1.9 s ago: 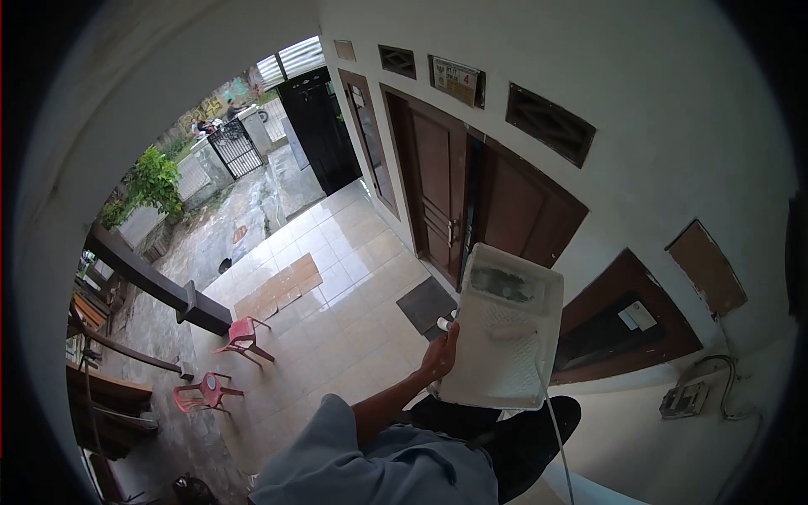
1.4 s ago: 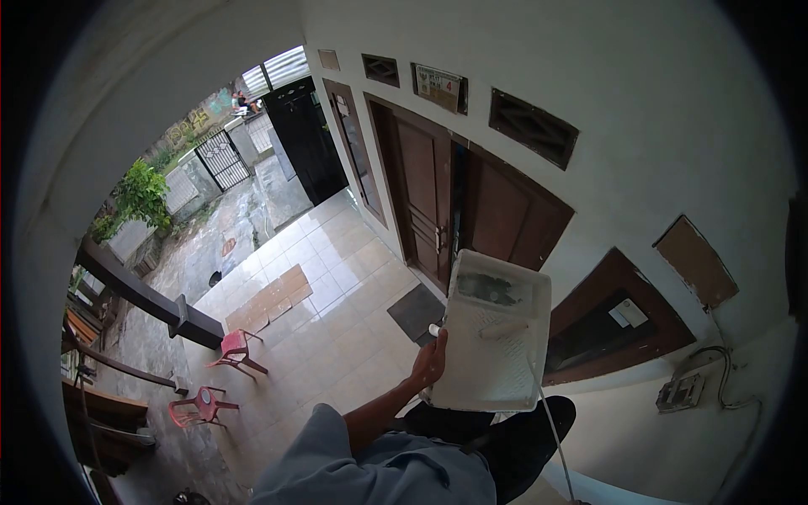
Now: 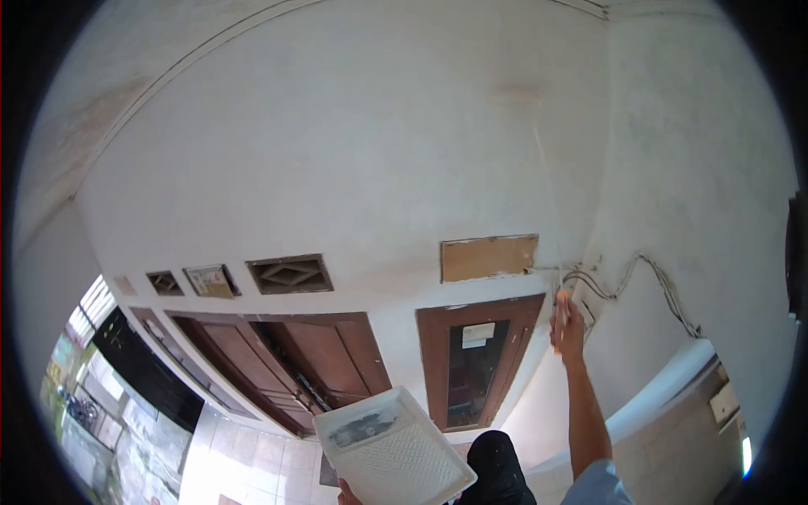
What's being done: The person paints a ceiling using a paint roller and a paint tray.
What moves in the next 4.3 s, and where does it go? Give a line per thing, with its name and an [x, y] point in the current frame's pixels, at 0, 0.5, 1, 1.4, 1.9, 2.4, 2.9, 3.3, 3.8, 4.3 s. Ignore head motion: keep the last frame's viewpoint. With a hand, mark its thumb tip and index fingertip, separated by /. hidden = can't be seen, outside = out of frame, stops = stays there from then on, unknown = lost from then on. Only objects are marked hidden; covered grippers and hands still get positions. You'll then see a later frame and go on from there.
white plastic paint tray: [393, 454] [384, 458] [382, 461] [378, 452] [375, 454] [376, 450] [392, 458] [390, 409] [393, 456] [394, 457]
long paint roller with orange handle: [555, 215] hidden hidden hidden hidden hidden [582, 237] [558, 285] [553, 293] [563, 252]
right hand: [561, 305]/[560, 298] [591, 278]/[589, 262] [604, 279]/[606, 259] [580, 313]/[587, 292] [573, 334]/[579, 316] [581, 347]/[586, 331] [583, 329]/[586, 311] [548, 370]/[551, 365] [546, 371]/[549, 363] [554, 350]/[565, 329]

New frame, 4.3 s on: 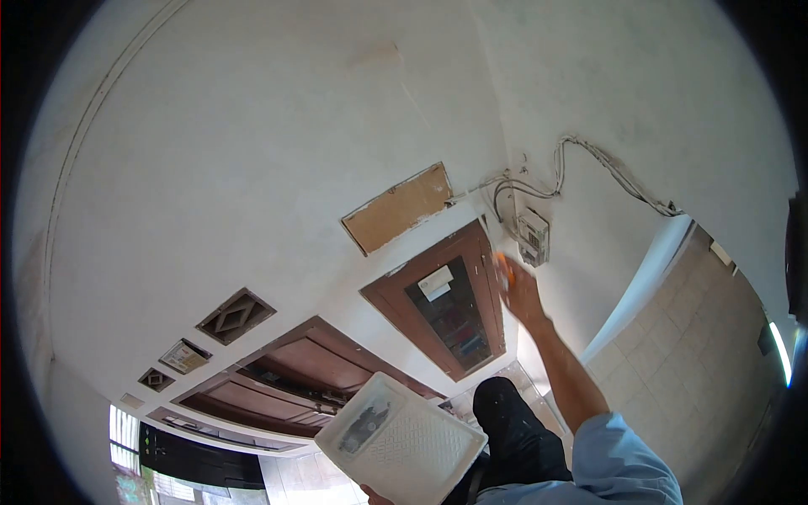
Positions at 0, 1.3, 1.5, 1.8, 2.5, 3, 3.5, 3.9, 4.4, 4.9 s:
long paint roller with orange handle: [462, 172] [472, 218] [467, 181] [473, 171] [496, 366] [449, 454] [461, 457] stops
left hand: [364, 469]/[373, 466] [362, 468]/[378, 466] [363, 470]/[380, 467] [364, 477]/[382, 474] [358, 483]/[378, 475] stops
right hand: [500, 284]/[503, 256] [489, 302]/[497, 282] [487, 282]/[495, 257] [494, 282]/[498, 260] [562, 423]/[570, 429] [526, 484]/[536, 480] [554, 459]/[549, 452] [578, 490]/[567, 476] [568, 499]/[566, 468] [564, 494]/[567, 461]

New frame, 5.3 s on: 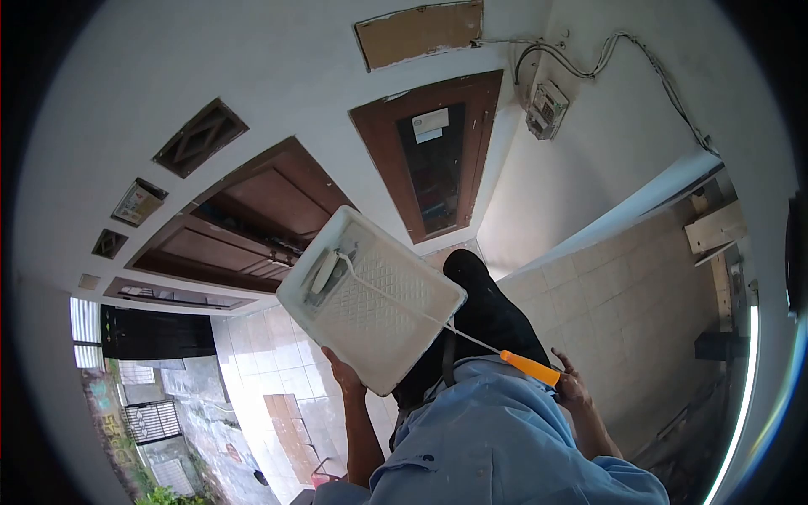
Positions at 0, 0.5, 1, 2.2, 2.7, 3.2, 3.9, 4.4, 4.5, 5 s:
long paint roller with orange handle: [429, 319] [428, 320] [433, 321] [407, 311] [422, 311] [427, 316] [432, 330] stops
right hand: [558, 371]/[551, 352] [561, 379]/[542, 352] [542, 382]/[537, 361] [502, 338]/[503, 327] [510, 342]/[512, 330] [536, 370]/[541, 358] [565, 382]/[557, 388] [570, 388]/[563, 391] [568, 388]/[562, 389] [553, 386]/[547, 387]

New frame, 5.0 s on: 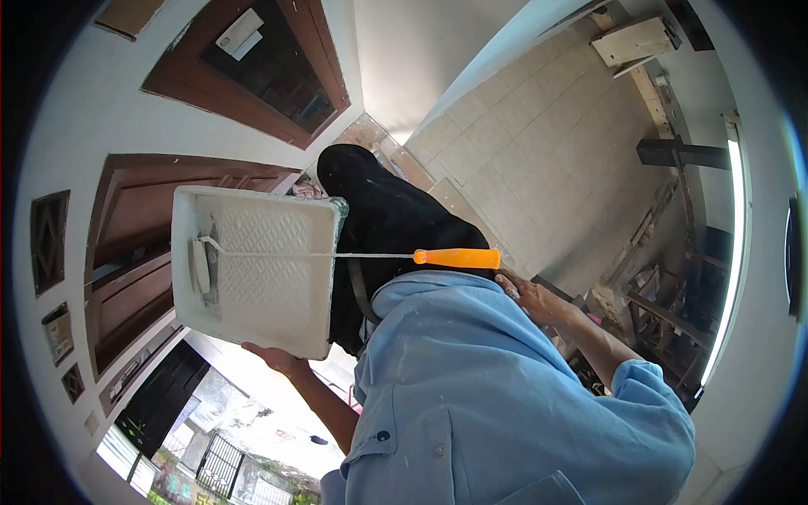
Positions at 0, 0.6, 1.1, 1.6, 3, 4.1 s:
long paint roller with orange handle: [338, 255] [334, 244] [330, 240] [324, 239] hidden hidden
right hand: [500, 279]/[494, 273] [486, 247]/[475, 238] [493, 270]/[477, 245] [485, 255]/[475, 226] [290, 79]/[276, 53] unknown

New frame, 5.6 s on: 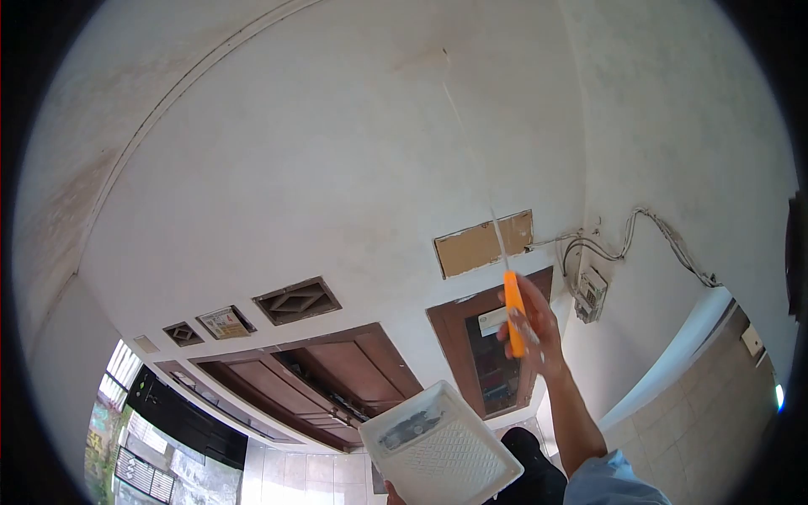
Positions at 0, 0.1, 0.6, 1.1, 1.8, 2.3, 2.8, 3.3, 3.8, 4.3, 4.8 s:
white plastic paint tray: hidden hidden hidden [439, 456] [423, 464] [417, 476] [419, 462] [430, 454] stops
long paint roller with orange handle: [490, 202] [502, 235] [488, 196] [482, 267] [493, 436] [448, 463] [468, 447] [462, 434] [479, 426] [506, 439] [415, 335]
right hand: [519, 306]/[518, 279] [530, 330]/[530, 305] [540, 303]/[540, 283] [514, 353]/[513, 337] [600, 446]/[603, 454] [523, 448]/[515, 457] [597, 424]/[585, 437] [546, 473]/[546, 469] [580, 433]/[575, 430] [585, 467]/[589, 461] [510, 395]/[507, 380]

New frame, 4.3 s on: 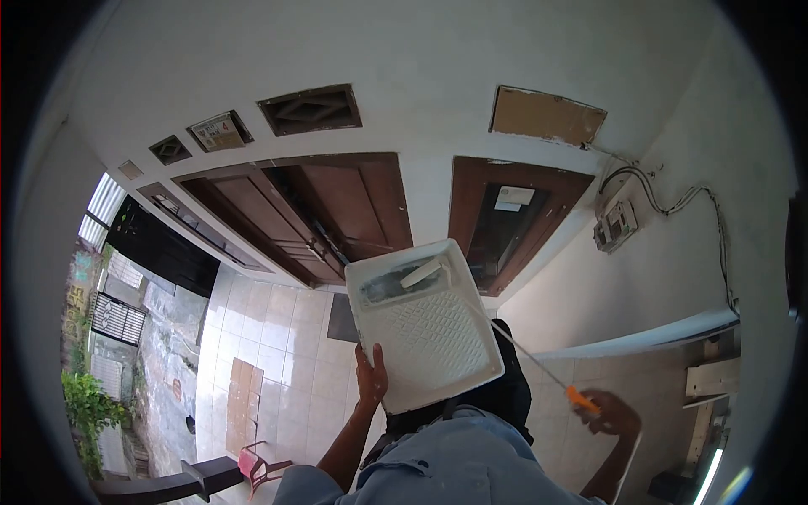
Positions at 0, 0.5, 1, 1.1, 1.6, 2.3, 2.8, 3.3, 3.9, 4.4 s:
white plastic paint tray: [422, 326] [422, 329] [416, 329] [416, 329] [420, 329] [419, 328] [424, 326] [422, 326] [419, 325] [406, 343]
long paint roller with orange handle: [513, 341] [476, 176] [425, 128] [440, 146] [420, 143] [445, 168] [521, 244] [513, 334] [512, 332] [462, 151]
right hand: [580, 410]/[581, 404] [565, 299]/[563, 278] [483, 220]/[487, 204] [491, 248]/[494, 232] [468, 242]/[468, 237] [488, 258]/[485, 268] [567, 351]/[567, 356] [595, 397]/[594, 399] [598, 393]/[593, 378] [587, 291]/[593, 252]

